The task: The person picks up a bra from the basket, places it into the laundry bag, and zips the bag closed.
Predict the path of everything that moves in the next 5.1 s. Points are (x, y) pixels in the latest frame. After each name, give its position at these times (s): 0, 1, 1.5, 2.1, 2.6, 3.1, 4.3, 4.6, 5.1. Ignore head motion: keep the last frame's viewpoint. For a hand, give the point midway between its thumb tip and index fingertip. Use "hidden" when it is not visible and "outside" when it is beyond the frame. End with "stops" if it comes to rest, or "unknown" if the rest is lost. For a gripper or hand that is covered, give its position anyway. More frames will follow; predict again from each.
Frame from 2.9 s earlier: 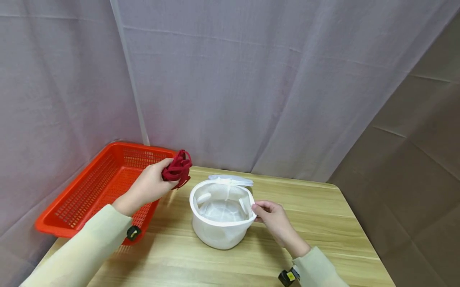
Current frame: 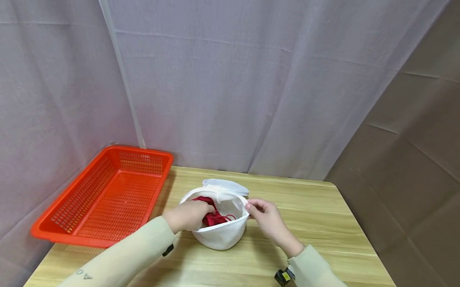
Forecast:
left hand: (216, 220) (219, 191) (209, 186) (204, 188) (204, 193) (208, 182) (212, 178) (212, 180) (210, 182)

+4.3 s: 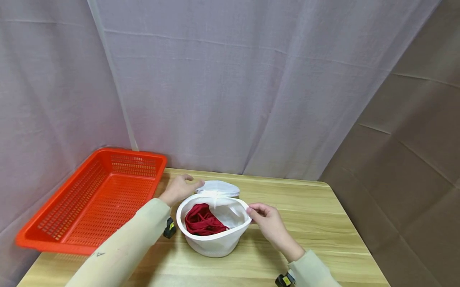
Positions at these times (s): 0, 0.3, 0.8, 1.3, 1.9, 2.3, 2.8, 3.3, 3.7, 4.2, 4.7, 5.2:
left hand: (206, 180) (207, 182) (205, 184) (203, 179) (201, 176) (200, 176) (198, 175) (197, 174) (196, 175) (196, 176) (197, 179) (198, 183)

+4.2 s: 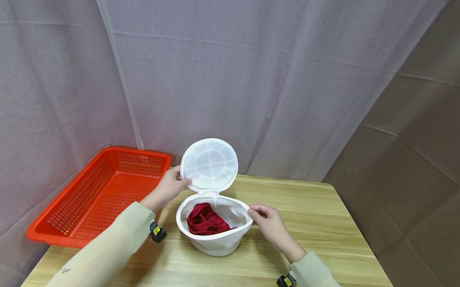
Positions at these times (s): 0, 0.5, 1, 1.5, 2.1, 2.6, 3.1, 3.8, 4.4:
left hand: (199, 175) (200, 178) (202, 182) (205, 187) (208, 197) (206, 204) (203, 202) (201, 200) (205, 197)

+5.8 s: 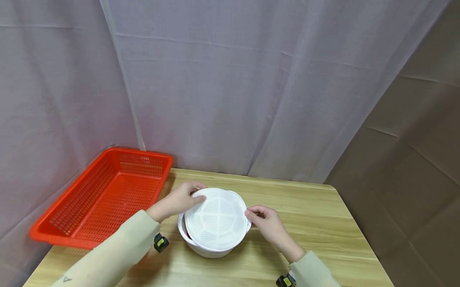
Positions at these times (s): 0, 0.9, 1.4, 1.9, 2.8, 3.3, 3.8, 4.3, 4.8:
white mesh laundry bag: (214, 222) (217, 222) (216, 228) (216, 232) (213, 233) (213, 233) (212, 231) stops
left hand: (215, 193) (217, 189) (222, 195) (224, 199) (223, 199) (223, 199) (220, 197) (219, 197) (224, 189)
right hand: (254, 212) (247, 193) (238, 195) stops

